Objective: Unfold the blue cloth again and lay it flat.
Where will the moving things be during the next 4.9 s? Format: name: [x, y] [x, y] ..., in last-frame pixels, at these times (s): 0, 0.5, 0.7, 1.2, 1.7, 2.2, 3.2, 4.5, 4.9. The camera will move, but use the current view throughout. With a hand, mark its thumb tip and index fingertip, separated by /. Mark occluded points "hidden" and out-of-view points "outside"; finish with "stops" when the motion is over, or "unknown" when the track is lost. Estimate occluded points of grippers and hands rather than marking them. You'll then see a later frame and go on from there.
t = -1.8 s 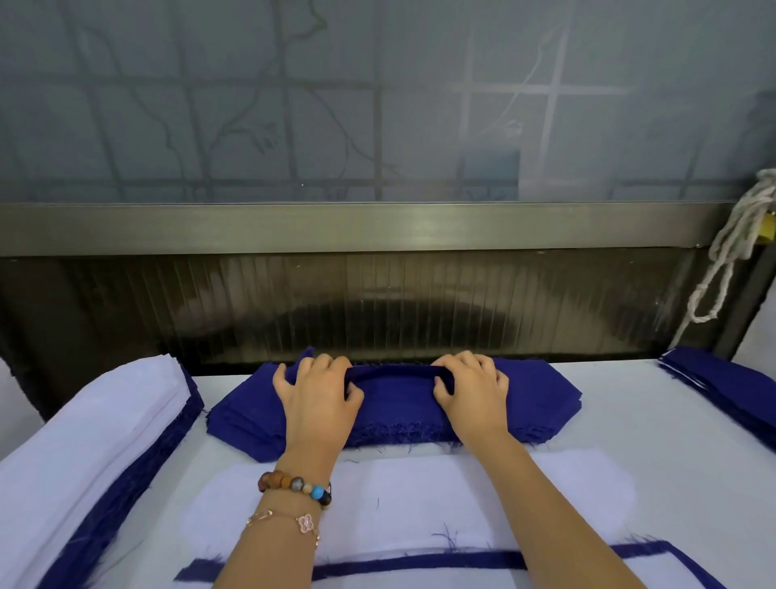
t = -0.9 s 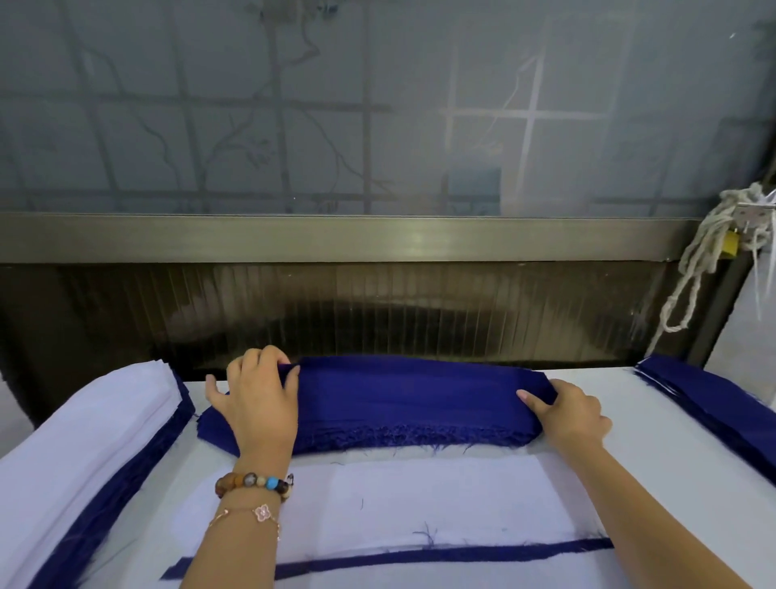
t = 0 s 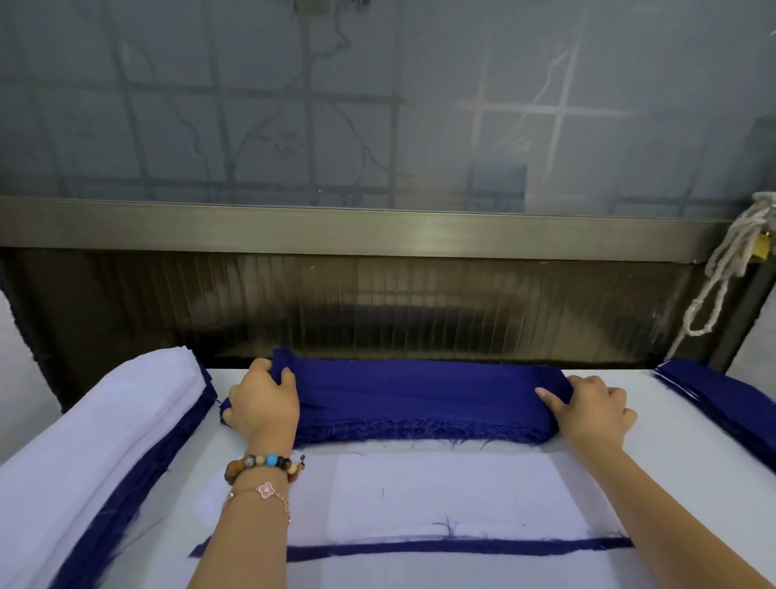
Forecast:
blue cloth piece: [410, 390] [418, 385] [414, 434] [425, 532] [427, 536] [417, 567] [421, 563] [429, 576] [429, 576]
left hand: [280, 370]/[269, 372] [265, 351]/[256, 367] [233, 414]/[223, 431] [212, 550]/[192, 550] [180, 543]/[160, 559] [186, 565]/[180, 545] [176, 580]/[190, 543] [347, 437]/[348, 415] [381, 383]/[375, 395]
right hand: [543, 386]/[567, 391] [582, 380]/[587, 383] [599, 426]/[604, 443] [669, 533]/[664, 553] [693, 529]/[687, 534] [657, 552]/outside [669, 556]/[673, 550] [501, 447]/[492, 424] [439, 387]/[438, 387]

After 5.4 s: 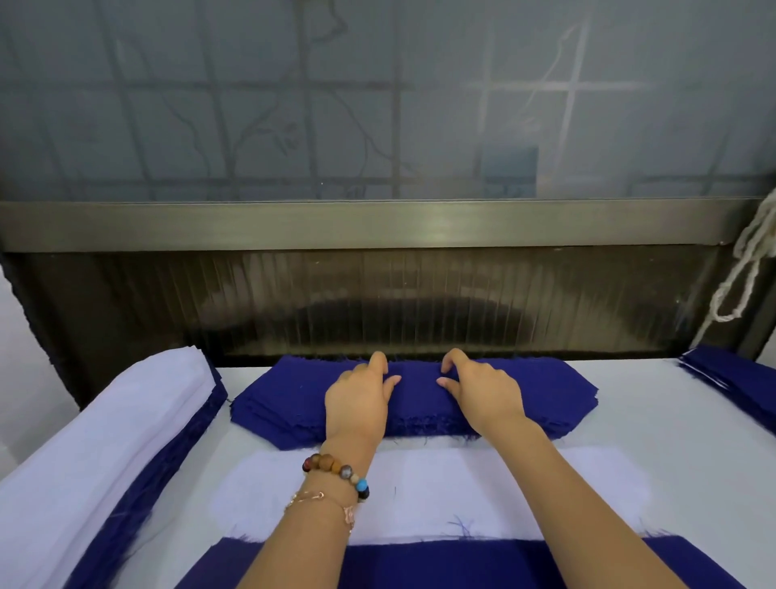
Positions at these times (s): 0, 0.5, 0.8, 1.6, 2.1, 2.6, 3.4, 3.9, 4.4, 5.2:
blue cloth piece: [416, 387] [416, 387] [415, 382] [423, 385] [424, 387] [424, 384] [445, 518] outside [440, 584] [443, 587]
left hand: [396, 367]/[381, 364] [397, 371]/[387, 379] [390, 370]/[395, 358] [302, 376]/[286, 375] [287, 380]/[268, 380] [273, 363]/[263, 361] [198, 492]/[200, 479] [194, 574]/[181, 541] outside/[196, 584] outside
right hand: [439, 371]/[447, 363] [440, 369]/[446, 365] [441, 378]/[432, 343] [544, 375]/[559, 371] [566, 379]/[584, 384] [590, 380]/[581, 372] [726, 487]/[700, 490] [698, 540]/[698, 537] [692, 556]/[706, 532] outside

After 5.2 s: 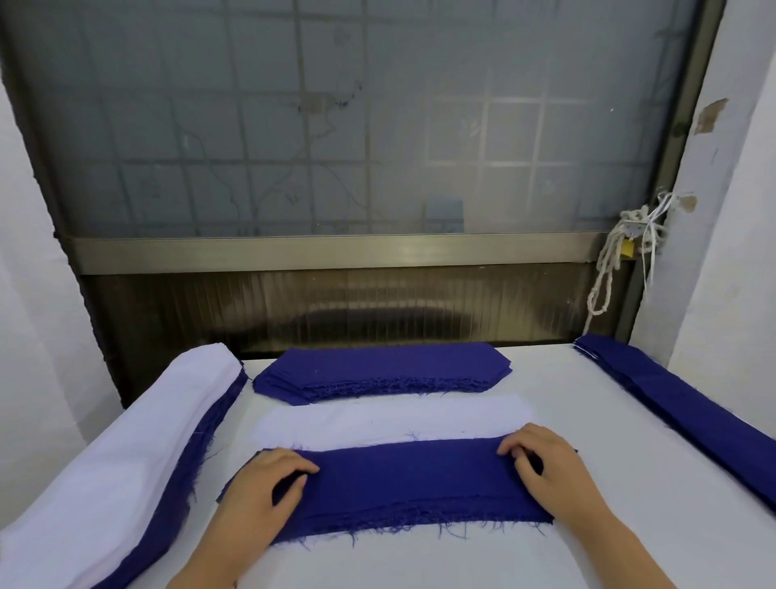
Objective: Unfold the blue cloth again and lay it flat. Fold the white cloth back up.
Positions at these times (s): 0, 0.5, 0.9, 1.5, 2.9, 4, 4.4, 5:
blue cloth piece: [403, 474] [403, 492] stops
thin white cloth piece: [394, 420] [394, 420] [394, 420] [396, 420] [394, 420] [393, 428] [398, 468] [400, 471]
left hand: [303, 481]/[322, 474] [356, 408]/[362, 403] [382, 405]/[384, 391] [383, 407]/[384, 405] [306, 410]/[308, 407] [257, 408]/[251, 410] [253, 463]/[249, 466] [257, 461]/[248, 450]
right hand: [521, 454]/[503, 457] [454, 407]/[443, 413] [408, 404]/[408, 396] [410, 403]/[404, 392] [467, 402]/[466, 392] [538, 395]/[543, 395] [545, 438]/[546, 444] [562, 454]/[548, 443]

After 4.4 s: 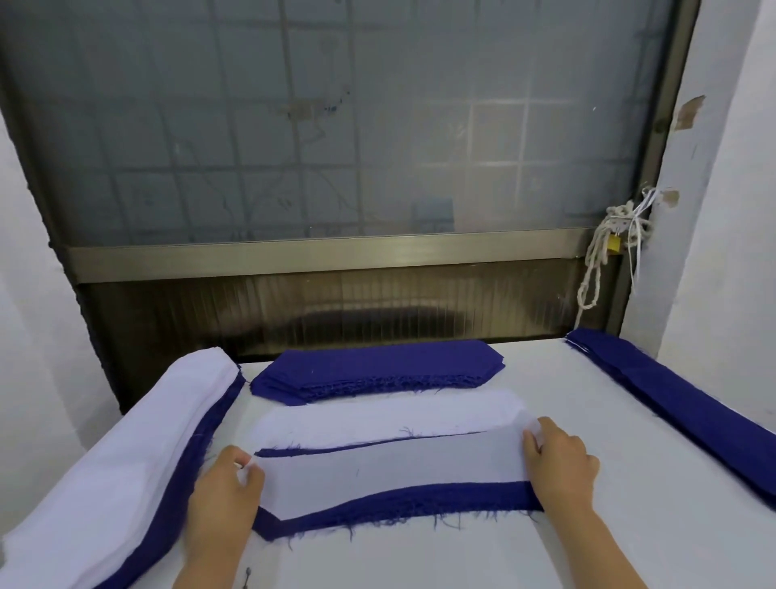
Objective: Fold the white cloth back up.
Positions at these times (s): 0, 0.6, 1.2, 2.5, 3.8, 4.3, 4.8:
thin white cloth piece: [394, 464] [396, 466] [400, 465] [403, 479] stops
left hand: [252, 463]/[247, 466] [255, 461]/[246, 450] [317, 470]/[322, 470] [383, 404]/[390, 394] [383, 399]/[382, 393] [315, 405]/[311, 406] [281, 411]/[265, 408]
right hand: [536, 430]/[537, 436] [553, 444]/[540, 434] [500, 437]/[487, 441] [401, 404]/[405, 398] [396, 400]/[392, 389] [470, 398]/[471, 387] [503, 390]/[508, 388]

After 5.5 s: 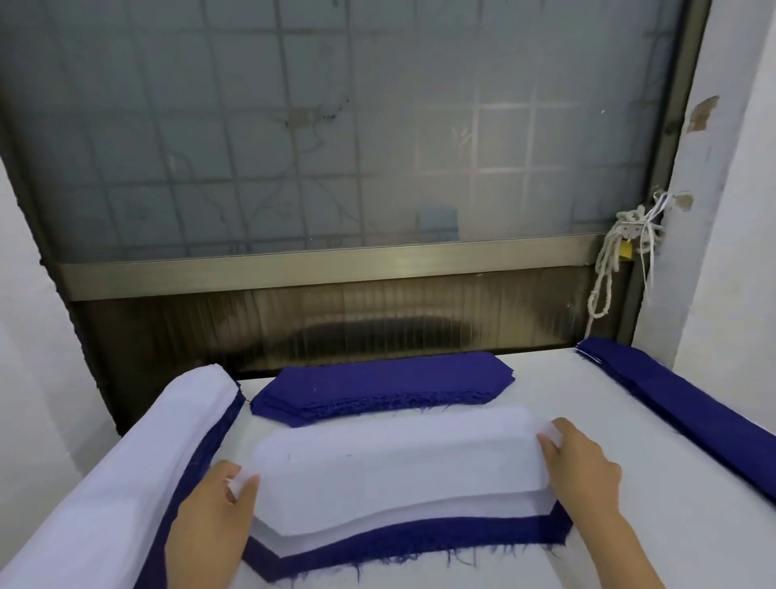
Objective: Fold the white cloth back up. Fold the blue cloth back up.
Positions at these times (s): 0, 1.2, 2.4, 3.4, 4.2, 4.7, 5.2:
thin white cloth piece: [398, 468] [403, 491] [409, 494] stops
left hand: [255, 473]/[243, 482] [243, 501]/[243, 483] [373, 376]/[369, 381] [370, 372]/[364, 382] [369, 374]/[361, 379] [370, 377]/[370, 364] [366, 375]/[367, 347]
right hand: [550, 430]/[552, 428] [572, 471]/[559, 454] [392, 372]/[391, 374] [387, 369]/[387, 363] [382, 373]/[388, 356] [387, 371]/[390, 370] [386, 371]/[384, 371]

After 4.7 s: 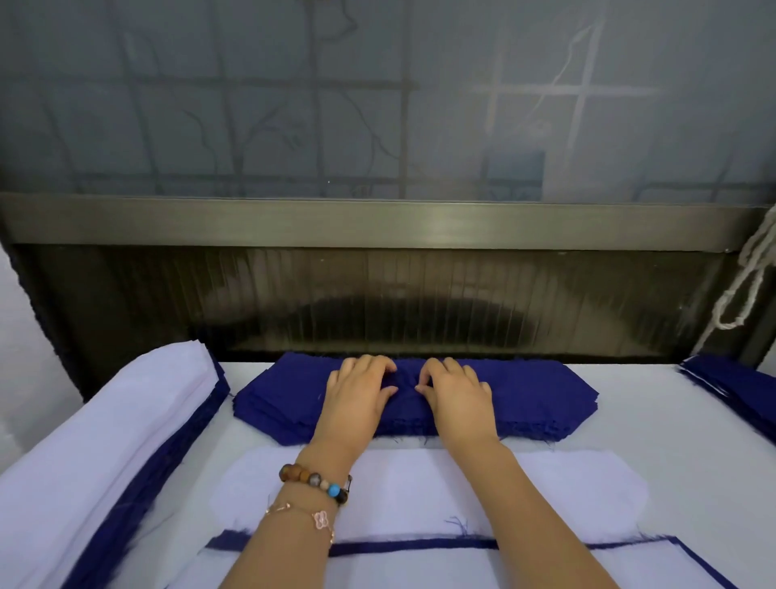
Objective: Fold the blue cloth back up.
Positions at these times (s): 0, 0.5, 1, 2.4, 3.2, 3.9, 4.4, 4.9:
blue cloth piece: [415, 389] [415, 389] [411, 383] [426, 389] [429, 479] outside outside outside
left hand: [395, 382]/[397, 364] [390, 379]/[394, 340] [395, 391]/[394, 385] [292, 364]/[288, 365] [214, 454]/[206, 439] outside/[170, 547] outside outside
right hand: [419, 377]/[423, 374] [419, 378]/[415, 376] [418, 385]/[411, 371] [571, 381]/[576, 382] [646, 458]/[643, 461] [686, 564]/[703, 544] [707, 587]/[693, 580] outside

